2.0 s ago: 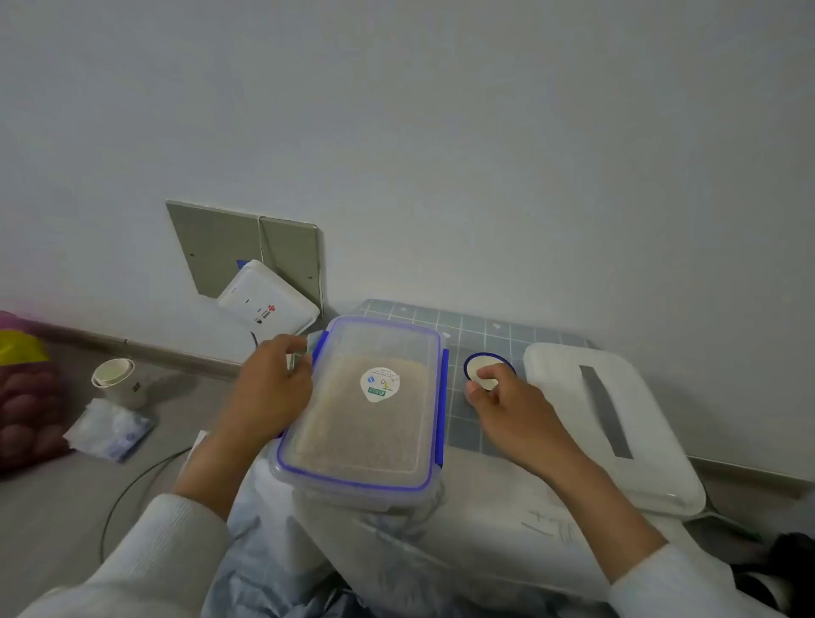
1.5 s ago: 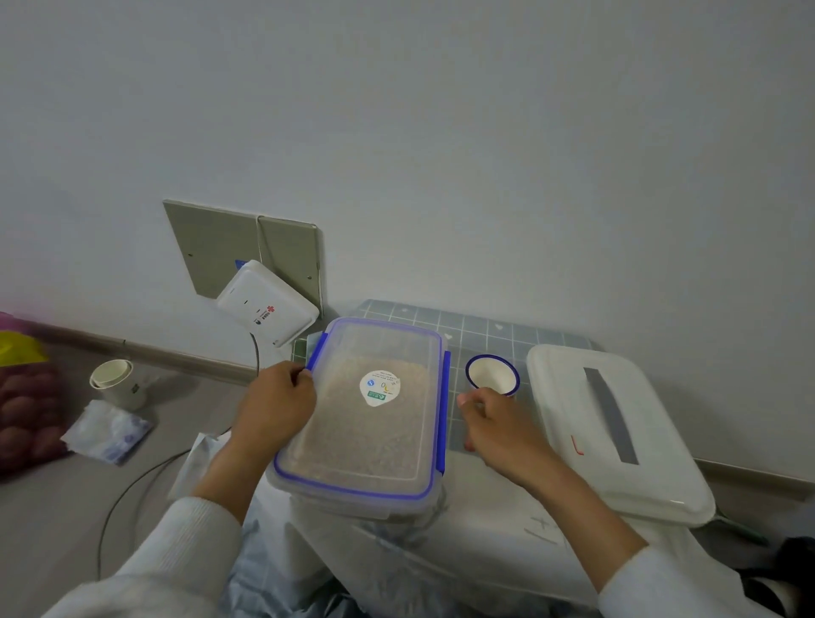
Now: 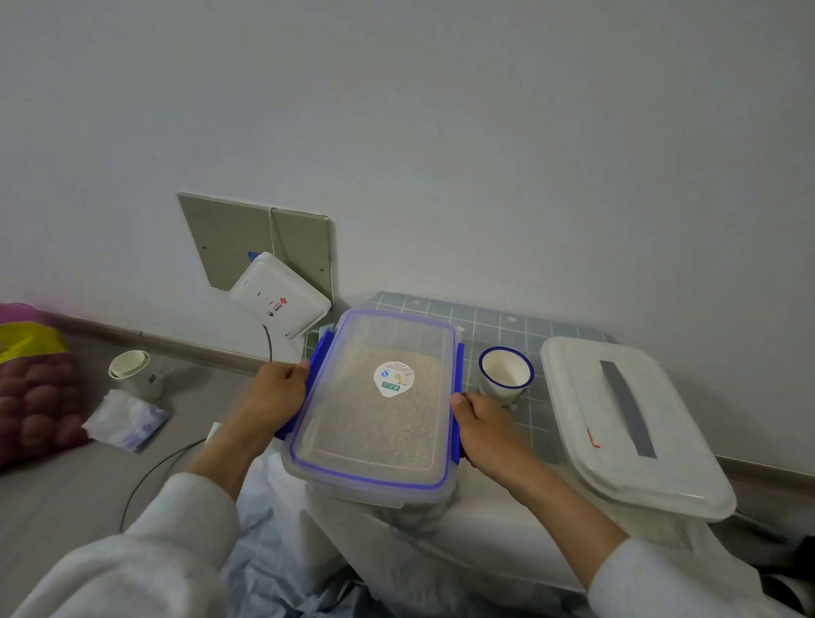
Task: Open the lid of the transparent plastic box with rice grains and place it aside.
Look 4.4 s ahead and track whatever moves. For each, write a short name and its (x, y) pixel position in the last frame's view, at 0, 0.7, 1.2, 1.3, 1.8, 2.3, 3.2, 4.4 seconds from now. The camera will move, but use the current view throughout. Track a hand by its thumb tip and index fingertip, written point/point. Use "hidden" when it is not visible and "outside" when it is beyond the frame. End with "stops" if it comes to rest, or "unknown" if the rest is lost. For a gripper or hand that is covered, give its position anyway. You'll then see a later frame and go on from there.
left hand: (306, 364)/(313, 395) (317, 358)/(327, 371) (322, 361)/(332, 367) (321, 362)/(329, 367) (324, 365)/(332, 376) (330, 367)/(342, 380) (333, 342)/(337, 386) (327, 325)/(338, 362)
right hand: (452, 390)/(443, 415) (455, 393)/(447, 423) (469, 405)/(463, 432) (472, 409)/(466, 437) (470, 402)/(467, 388) (451, 413)/(447, 430) (446, 420)/(447, 438) (455, 416)/(435, 408)

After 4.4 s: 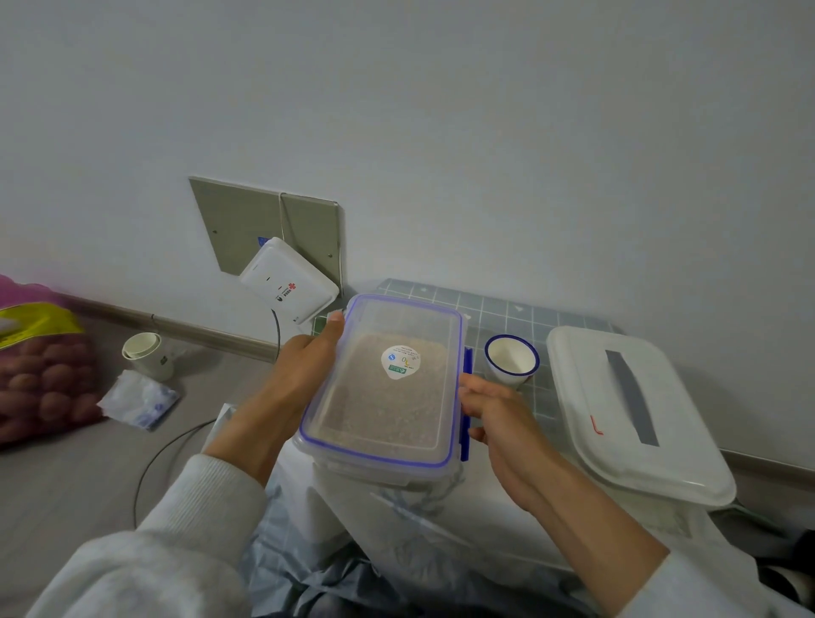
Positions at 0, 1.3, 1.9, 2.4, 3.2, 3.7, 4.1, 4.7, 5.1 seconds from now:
transparent lid with blue rim: (388, 381) (416, 303) (450, 248) (445, 207) (443, 248) (442, 259) stops
left hand: (336, 308)/(347, 344) (322, 257)/(342, 272) (353, 247)/(382, 259) (375, 207)/(397, 242) (395, 239)/(420, 245) (409, 250)/(425, 256) (415, 250)/(426, 254) (408, 250)/(416, 258) (397, 245)/(418, 274)
right hand: (460, 400)/(441, 391) (498, 316)/(492, 291) (512, 239)/(515, 203) (501, 183)/(487, 149) (480, 216)/(456, 199) (478, 228)/(454, 211) (480, 237)/(455, 207) (474, 242)/(459, 206) (480, 242)/(467, 205)

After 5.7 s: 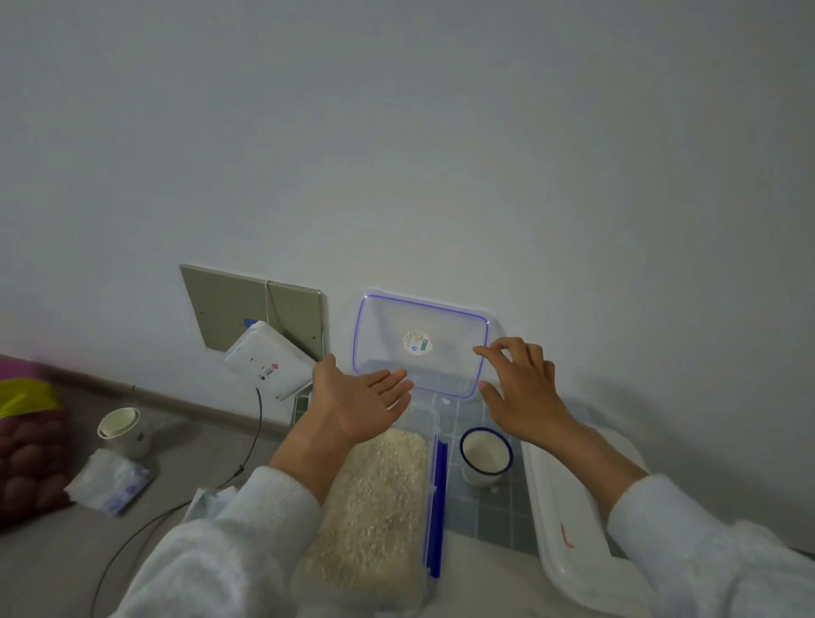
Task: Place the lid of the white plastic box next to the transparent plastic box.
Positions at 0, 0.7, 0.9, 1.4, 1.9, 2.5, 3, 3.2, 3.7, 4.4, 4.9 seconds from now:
white lid with gray handle: (596, 516) (596, 516) (596, 516) (581, 491) (597, 383) (563, 334) (556, 363) (554, 368) (554, 375) stops
left hand: (338, 351)/(395, 374) (514, 455)/(531, 468) (568, 487)/(590, 499) (576, 490)/(586, 506) (550, 402)/(570, 427) (522, 352)/(568, 384) (545, 364)/(560, 377) (542, 359)/(552, 380) (529, 363)/(545, 383) (525, 376)/(516, 415) (485, 356)/(527, 396)
right hand: (481, 382)/(477, 345) (624, 496)/(632, 460) (649, 516)/(669, 495) (657, 510)/(651, 517) (690, 376)/(679, 348) (624, 301)/(612, 270) (606, 334)/(583, 301) (603, 342)/(585, 312) (600, 351)/(588, 328) (593, 358)/(591, 330) (597, 378)/(598, 347)

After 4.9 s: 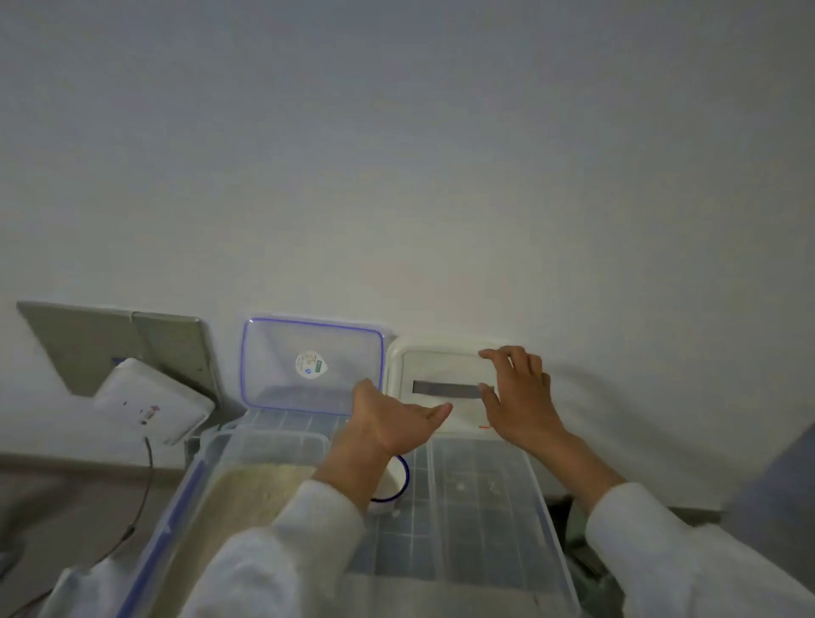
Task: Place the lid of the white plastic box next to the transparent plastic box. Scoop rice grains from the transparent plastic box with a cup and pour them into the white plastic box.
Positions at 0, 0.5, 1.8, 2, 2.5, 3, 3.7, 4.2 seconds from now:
white cup with blue rim: (390, 482) (390, 482) (344, 439) (301, 443) (258, 486) (254, 502) (234, 552) (217, 563)
left hand: (370, 374)/(421, 409) (249, 404)/(311, 439) (134, 480)/(157, 505) (114, 483)/(162, 504) (87, 480)/(165, 507) (73, 483)/(166, 493) (68, 483)/(168, 491) (76, 478)/(166, 492)
right hand: (483, 383)/(483, 351) (393, 453)/(411, 404) (322, 484)/(354, 406) (290, 489)/(311, 404) (291, 494)/(241, 453) (277, 493)/(236, 476) (251, 545)/(201, 523) (207, 607)/(198, 527)

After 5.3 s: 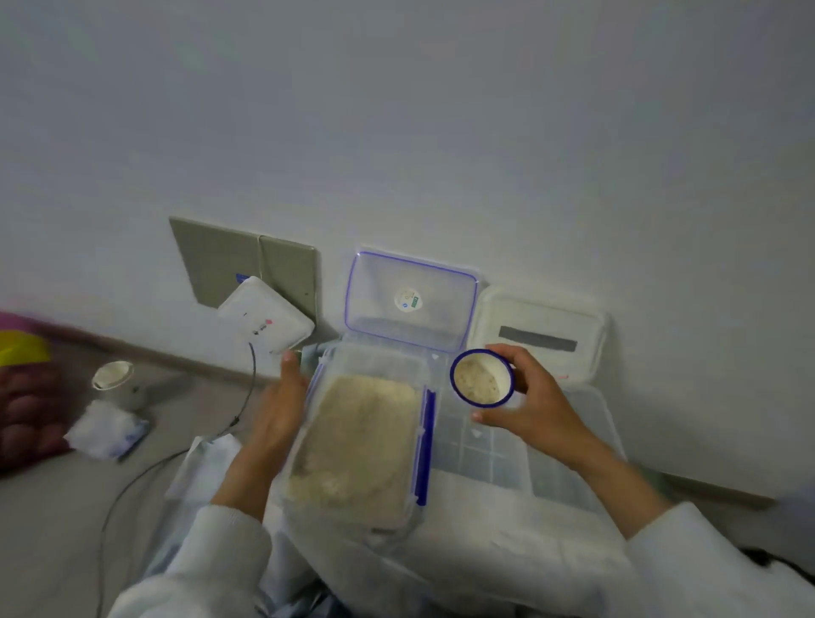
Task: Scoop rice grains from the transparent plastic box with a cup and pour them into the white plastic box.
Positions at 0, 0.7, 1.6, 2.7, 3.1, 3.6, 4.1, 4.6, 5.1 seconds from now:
white cup with blue rim: (483, 378) (628, 419) (628, 399) (613, 394) (603, 382) (445, 381) (375, 410) (357, 436) (340, 455)
left hand: (286, 346)/(321, 374) (320, 345)/(321, 362) (330, 344)/(321, 358) (326, 344)/(321, 361) (319, 343)/(318, 357) (301, 342)/(308, 371) (267, 344)/(312, 378) (266, 348)/(302, 365) (267, 346)/(302, 377)
right hand: (469, 421)/(483, 353) (611, 451)/(631, 390) (626, 430)/(633, 370) (633, 433)/(608, 371) (598, 418)/(609, 354) (449, 412)/(439, 345) (406, 411)/(354, 384) (377, 445)/(334, 412) (357, 462)/(314, 429)

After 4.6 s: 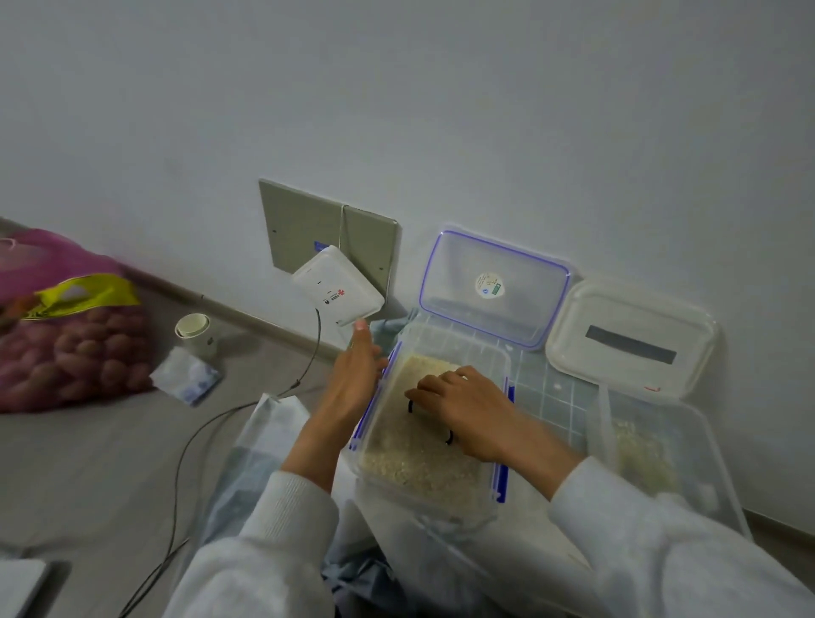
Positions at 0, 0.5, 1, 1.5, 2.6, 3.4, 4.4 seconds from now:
white cup with blue rim: (432, 419) (415, 435) (413, 442) (426, 420) (691, 409) (808, 410) outside
left hand: (359, 319)/(385, 341) (360, 318)/(389, 353) (363, 316)/(391, 354) (360, 316)/(389, 344) (395, 312)/(406, 360) (430, 314)/(412, 333) (415, 311)/(410, 335)
right hand: (451, 431)/(411, 391) (431, 445)/(391, 406) (412, 472)/(393, 410) (427, 462)/(424, 388) (669, 452)/(701, 384) (778, 445)/outside (810, 429)/outside

